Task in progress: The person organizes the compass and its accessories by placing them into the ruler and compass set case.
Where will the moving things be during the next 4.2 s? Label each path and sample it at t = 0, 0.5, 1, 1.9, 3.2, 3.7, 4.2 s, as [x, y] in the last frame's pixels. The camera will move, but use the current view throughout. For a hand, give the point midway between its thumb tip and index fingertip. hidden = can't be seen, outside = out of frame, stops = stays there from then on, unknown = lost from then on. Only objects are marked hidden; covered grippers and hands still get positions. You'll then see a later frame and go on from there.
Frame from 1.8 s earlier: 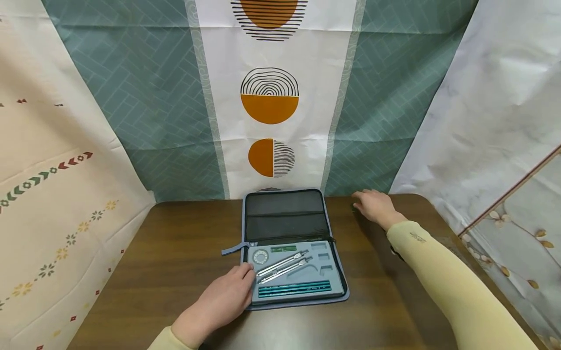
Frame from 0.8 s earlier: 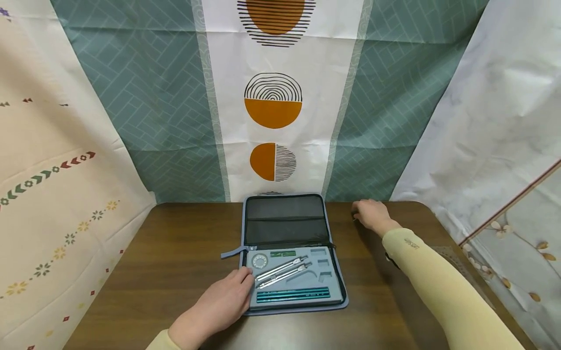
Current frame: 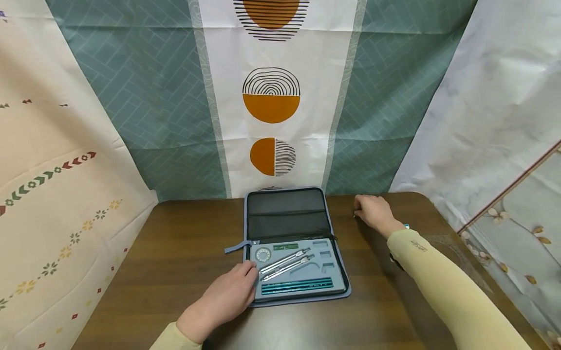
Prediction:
green L-shaped compass attachment: [355, 214] [356, 223] [345, 232] [331, 254] [327, 264] stops
right hand: [355, 212] [356, 221] [347, 231] [331, 255] [328, 265] stops

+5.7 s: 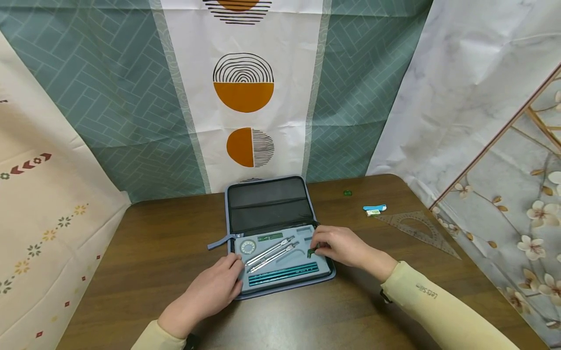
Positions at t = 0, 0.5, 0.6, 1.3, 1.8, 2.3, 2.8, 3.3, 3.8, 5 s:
small white eraser with green label: [373, 213] [373, 213] [373, 213] [373, 213] [372, 213] [372, 213] [371, 213] [372, 212] [366, 212] [332, 219]
right hand: [311, 252] [324, 236] [329, 232] [359, 215] [370, 213] [370, 215] [371, 215] [371, 216] [366, 215] [333, 221]

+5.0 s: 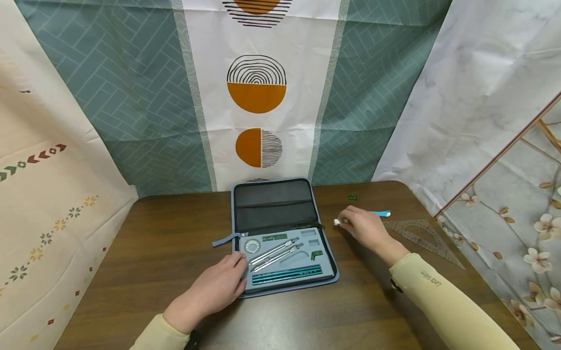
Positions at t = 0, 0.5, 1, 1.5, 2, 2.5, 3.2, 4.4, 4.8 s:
small white eraser with green label: [339, 222] [326, 226] [314, 230] [311, 232] stops
right hand: [338, 224] [323, 228] [312, 233] [308, 234] [306, 234] [307, 236] [307, 236] [324, 222] [339, 215]

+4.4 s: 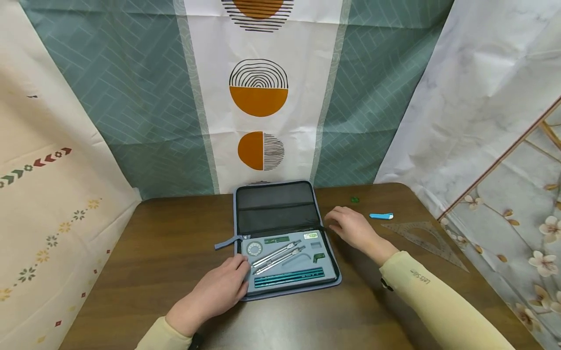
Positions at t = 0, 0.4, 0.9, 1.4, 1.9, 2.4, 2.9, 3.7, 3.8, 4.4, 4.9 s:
green pencil sharpener: [355, 199] hidden hidden hidden hidden hidden hidden hidden hidden hidden [342, 215]
right hand: [326, 224] [341, 217] [352, 212] [355, 206] [353, 204] [353, 205] [354, 205] [350, 207] [349, 208] [347, 212] [341, 215]

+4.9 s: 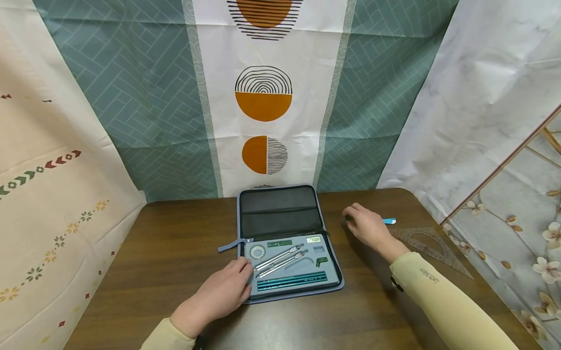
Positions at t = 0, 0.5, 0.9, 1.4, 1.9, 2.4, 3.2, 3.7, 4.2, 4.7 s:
green pencil sharpener: [345, 219] [340, 222] [335, 227] [329, 236] [321, 243] [318, 247] stops
right hand: [344, 219] [337, 224] [335, 228] [328, 238] [321, 245] [317, 248] [317, 249] [317, 249] [317, 249] [322, 245]

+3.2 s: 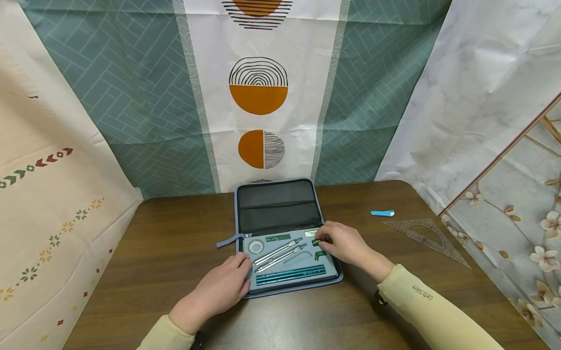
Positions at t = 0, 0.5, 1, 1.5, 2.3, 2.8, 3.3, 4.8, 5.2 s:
right hand: [316, 243] [315, 243] [315, 243] [320, 240] [352, 222] [367, 216] [377, 213] [384, 214] [384, 215]

